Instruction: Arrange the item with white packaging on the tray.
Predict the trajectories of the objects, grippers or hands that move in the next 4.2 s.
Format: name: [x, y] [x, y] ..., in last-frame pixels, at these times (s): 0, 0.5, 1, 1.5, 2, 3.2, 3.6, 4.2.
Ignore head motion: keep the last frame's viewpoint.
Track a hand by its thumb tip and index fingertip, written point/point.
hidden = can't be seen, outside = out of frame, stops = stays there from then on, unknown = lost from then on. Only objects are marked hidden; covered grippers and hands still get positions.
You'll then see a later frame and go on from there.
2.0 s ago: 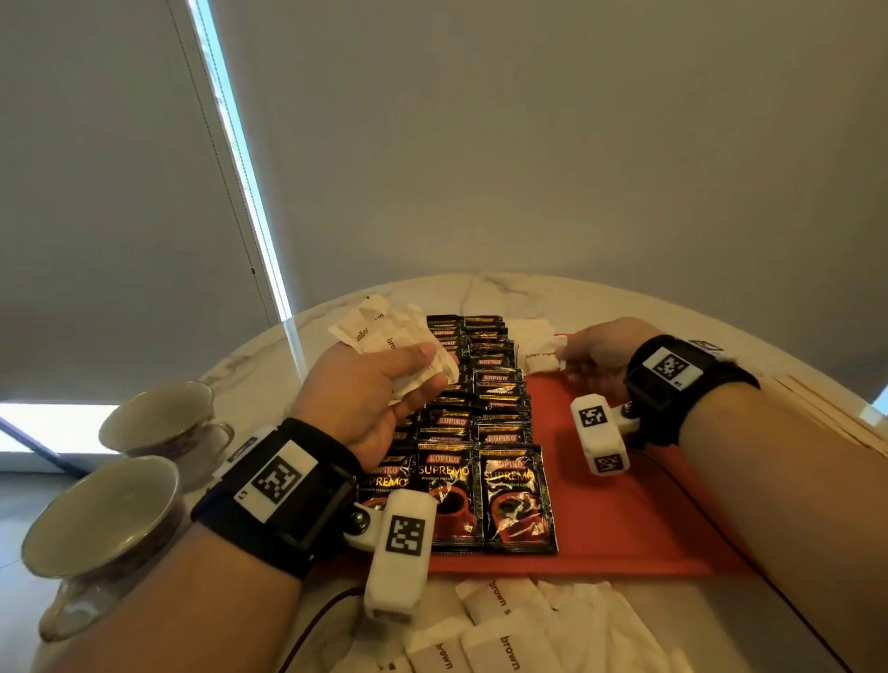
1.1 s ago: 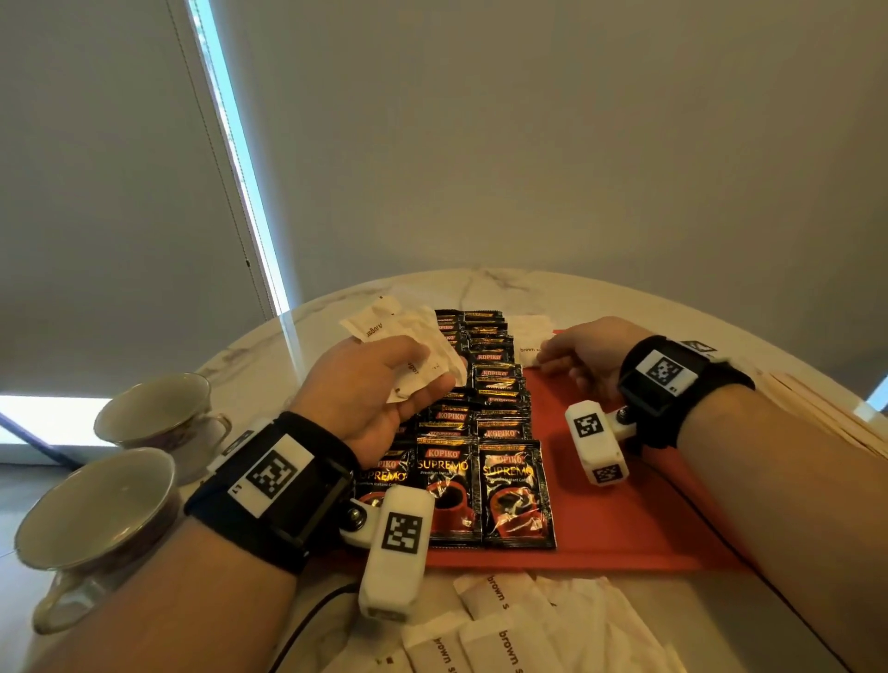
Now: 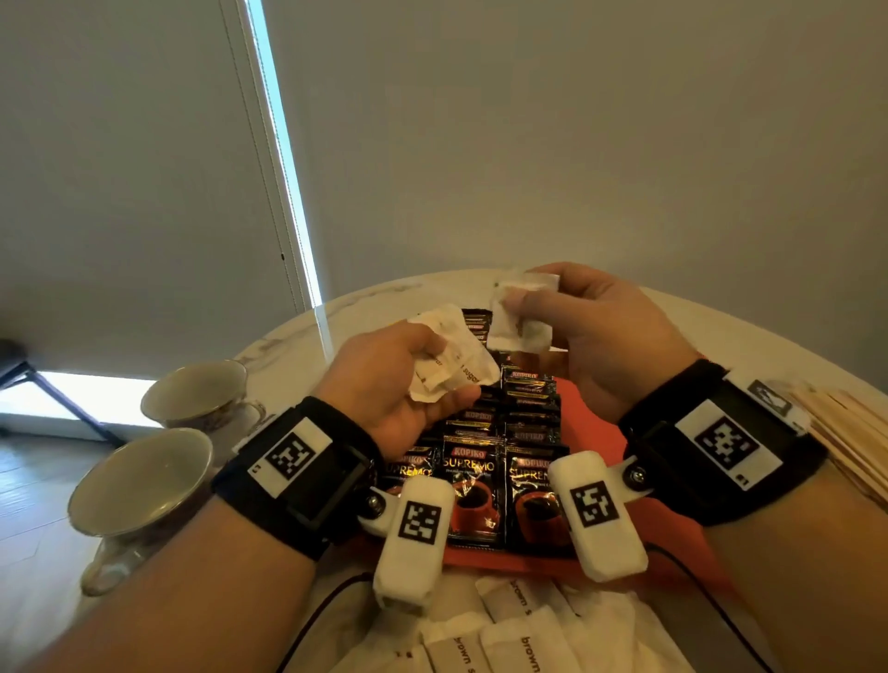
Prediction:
bunch of white sugar packets: [451, 354] [435, 343] [437, 342] [438, 344] [437, 341] [440, 339] [419, 344] [430, 340]
white brown-sugar packet: [522, 311] [488, 347] [485, 334] [598, 314] [573, 359] hidden hidden hidden
white brown-sugar packet: hidden hidden hidden hidden hidden [479, 341] [484, 318] [483, 341]
left hand: [447, 344]/[444, 332] [474, 319]/[466, 317] [464, 311]/[457, 307] [451, 310]/[437, 312] [448, 328]/[435, 316] [460, 328]/[454, 315] [426, 323]/[432, 320] [462, 328]/[454, 314]
right hand: [510, 300]/[509, 287] [479, 362]/[488, 339] [497, 319]/[497, 316] [613, 329]/[624, 321] [588, 369]/[591, 368] [496, 335]/[497, 341] [503, 315]/[504, 310] [477, 352]/[490, 343]

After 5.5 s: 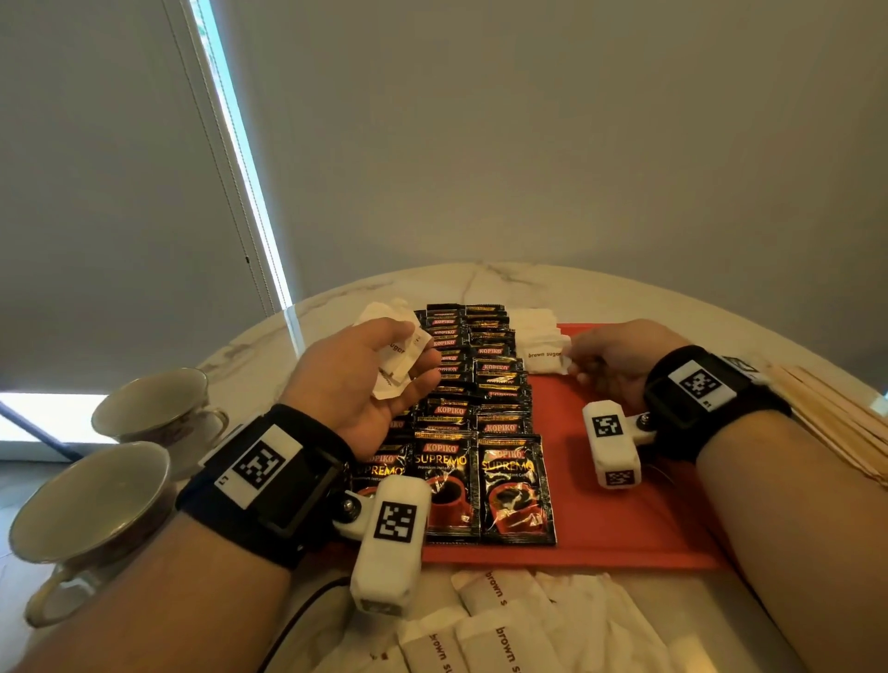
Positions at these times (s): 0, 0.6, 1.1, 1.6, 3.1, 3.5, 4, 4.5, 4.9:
bunch of white sugar packets: [394, 348] [392, 347] [417, 348] [414, 352] [379, 341] [394, 360] stops
white brown-sugar packet: hidden hidden hidden [471, 307] [461, 313] [554, 358] [550, 369] stops
left hand: [411, 327]/[413, 326] [407, 323]/[410, 324] [433, 335]/[433, 317] [424, 354]/[445, 312] [410, 304]/[410, 302] [398, 326]/[403, 314] [401, 332]/[404, 314] [406, 334]/[409, 318] [405, 339]/[409, 323]
right hand: [568, 358]/[565, 359] [556, 335]/[553, 347] [480, 302]/[478, 315] [476, 279]/[481, 281] [484, 314]/[487, 304] [577, 370]/[579, 366] [561, 369]/[567, 373] [548, 364]/[545, 372] [576, 298]/[577, 312]

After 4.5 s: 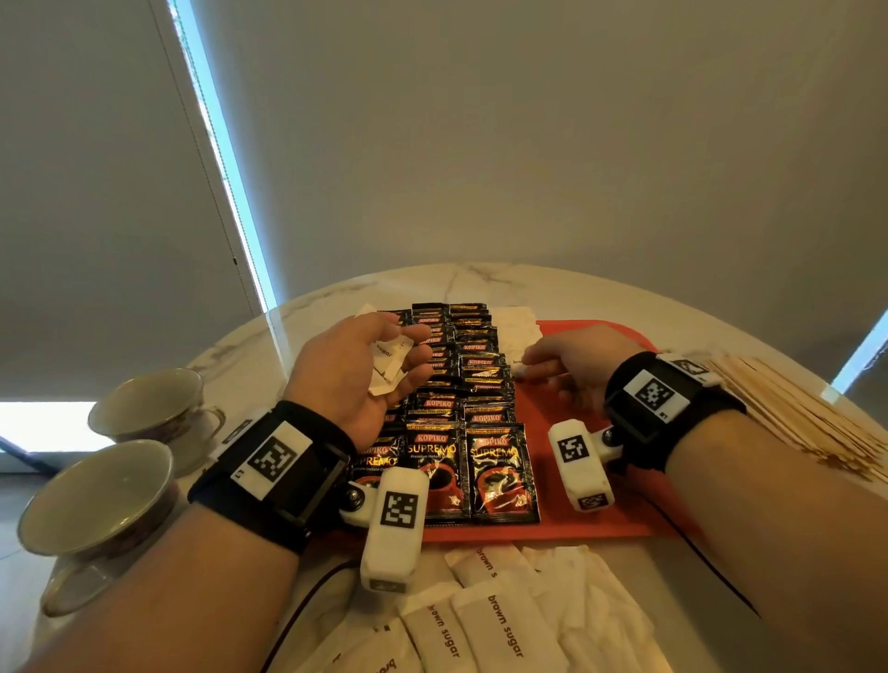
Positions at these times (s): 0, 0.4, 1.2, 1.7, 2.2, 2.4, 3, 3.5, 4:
bunch of white sugar packets: [387, 359] [387, 360] [416, 348] [398, 372] hidden hidden hidden hidden hidden
white brown-sugar packet: hidden hidden hidden [427, 333] [462, 310] [538, 317] [536, 367] [533, 371] hidden
white brown-sugar packet: hidden hidden hidden hidden [388, 366] [386, 351] [386, 355] [394, 358] [413, 344]
left hand: [397, 332]/[399, 317] [396, 337]/[399, 322] [420, 320]/[420, 319] [422, 321]/[419, 322] [400, 334]/[397, 316] [392, 363]/[383, 311] [396, 351]/[392, 306] [392, 362]/[397, 315] [410, 325]/[424, 276]
right hand: [529, 359]/[527, 366] [554, 296]/[555, 310] [475, 290]/[471, 301] [448, 322]/[447, 326] [483, 313]/[484, 306] [556, 327]/[561, 314] [550, 372]/[550, 361] [536, 358]/[534, 373] [433, 325]/[431, 348]

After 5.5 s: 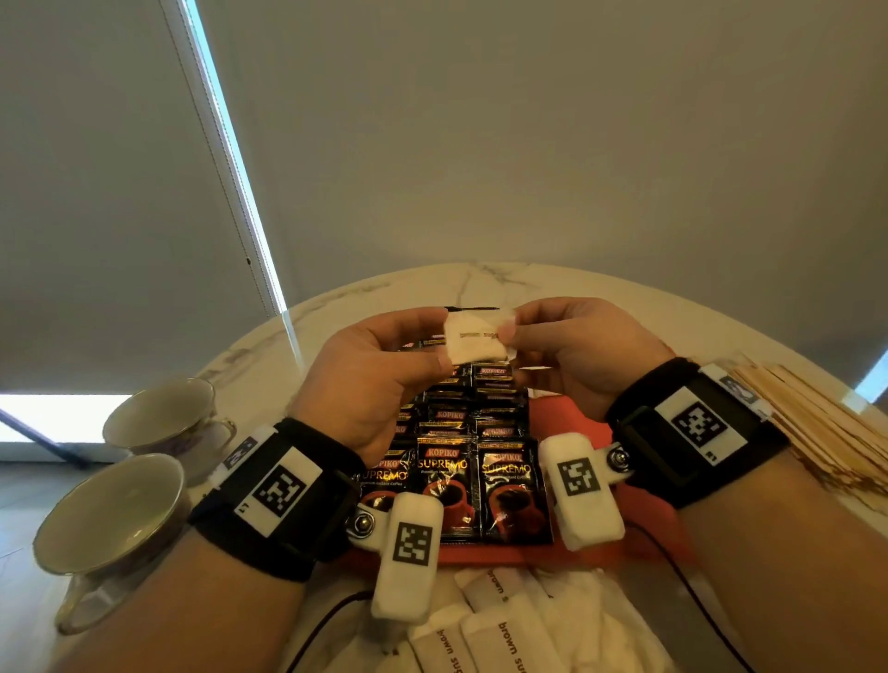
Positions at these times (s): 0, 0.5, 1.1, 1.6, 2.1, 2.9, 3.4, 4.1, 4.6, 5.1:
white brown-sugar packet: [477, 336] [552, 379] [553, 388] stops
bunch of white sugar packets: hidden hidden hidden hidden hidden outside [369, 671] [297, 622] [338, 521] [455, 406]
small bunch of white sugar packets: hidden hidden hidden hidden hidden hidden outside [396, 647] [455, 482] hidden
left hand: [443, 364]/[444, 315] [425, 347]/[424, 315] [426, 348]/[424, 320] [423, 342]/[423, 323] [416, 339]/[417, 323] outside outside/[397, 663] outside/[339, 580] [356, 464]/[391, 465] [460, 366]/[483, 364]
right hand: [500, 337]/[503, 329] [575, 394]/[578, 391] [568, 364]/[572, 376] [575, 298]/[581, 316] [568, 273]/[572, 305] outside/[408, 646] outside/[413, 660] outside/[393, 611] [425, 492]/[410, 439] [457, 381]/[426, 370]

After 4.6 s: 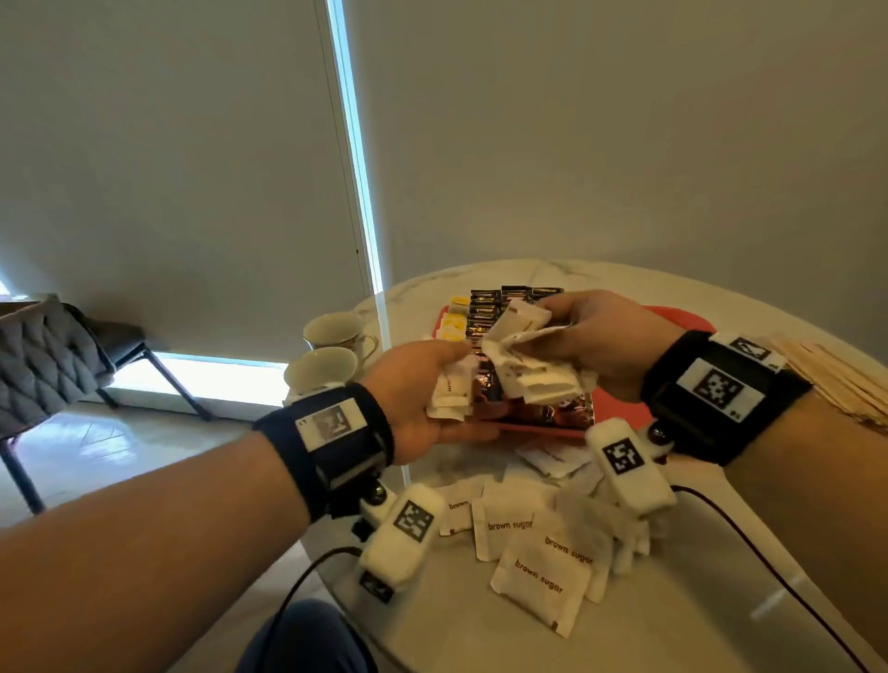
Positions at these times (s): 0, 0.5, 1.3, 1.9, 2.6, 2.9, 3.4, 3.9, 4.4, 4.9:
bunch of white sugar packets: [452, 387] [531, 325] [505, 317] [517, 320] [510, 318] [504, 316] [502, 316] [502, 316] [502, 319] [511, 317]
white brown-sugar packet: hidden hidden [569, 307] [567, 305] [558, 315] [622, 319] [605, 349] [602, 350] [604, 351] hidden
left hand: [468, 349]/[486, 360] [535, 299]/[552, 299] [523, 312]/[526, 305] [535, 289]/[535, 288] [540, 322]/[532, 300] [527, 311]/[513, 291] [526, 311]/[513, 293] [526, 312]/[514, 290] [525, 313]/[511, 296] [526, 302]/[524, 288]
right hand: [514, 354]/[503, 333] [533, 309]/[514, 298] [577, 296]/[581, 298] [571, 295]/[574, 286] [571, 307]/[567, 304] [630, 322]/[630, 318] [614, 349]/[621, 351] [605, 337]/[602, 349] [629, 288]/[628, 304] [533, 304]/[545, 311]

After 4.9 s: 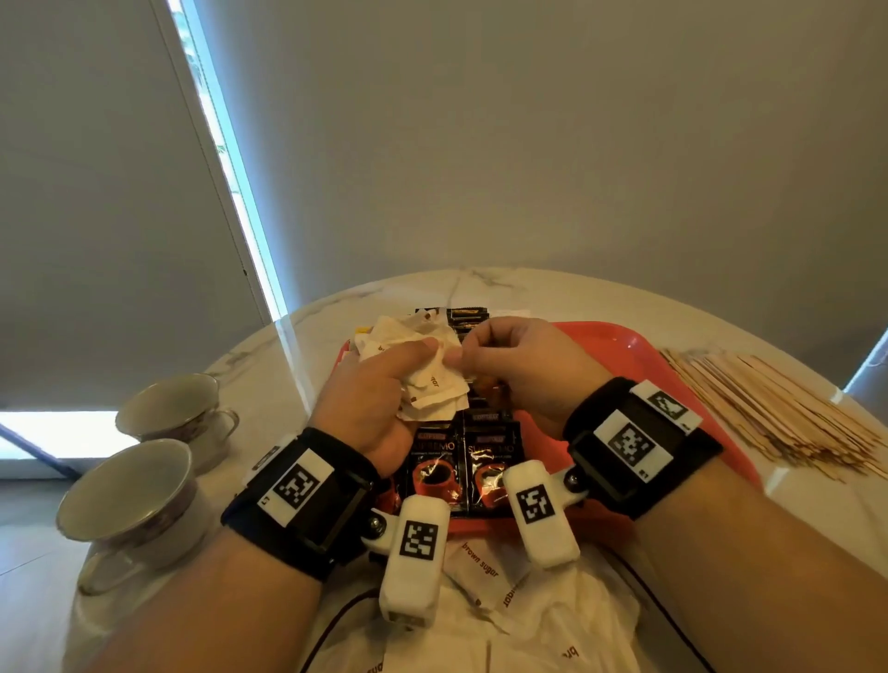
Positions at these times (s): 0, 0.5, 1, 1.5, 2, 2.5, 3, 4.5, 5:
bunch of white sugar packets: [418, 366] [399, 360] [402, 359] [399, 354] [401, 358] [400, 360] [411, 361] [402, 353] [412, 362]
white brown-sugar packet: [444, 364] [468, 325] [449, 343] [464, 327] [546, 395] [543, 400] hidden hidden hidden
white brown-sugar packet: hidden hidden hidden hidden hidden hidden hidden [464, 332] [476, 360]
left hand: [434, 347]/[432, 327] [414, 342]/[414, 335] [432, 346]/[421, 323] [425, 339]/[412, 319] [426, 343]/[411, 317] [424, 344]/[413, 320] [424, 340]/[420, 322] [423, 346]/[416, 319] [451, 379]/[441, 339]
right hand: [442, 353]/[458, 359] [476, 313]/[483, 313] [448, 359]/[454, 338] [482, 341]/[486, 332] [568, 406]/[567, 403] [558, 403]/[565, 404] [513, 346]/[512, 363] [451, 344]/[461, 340] [461, 325]/[464, 330]

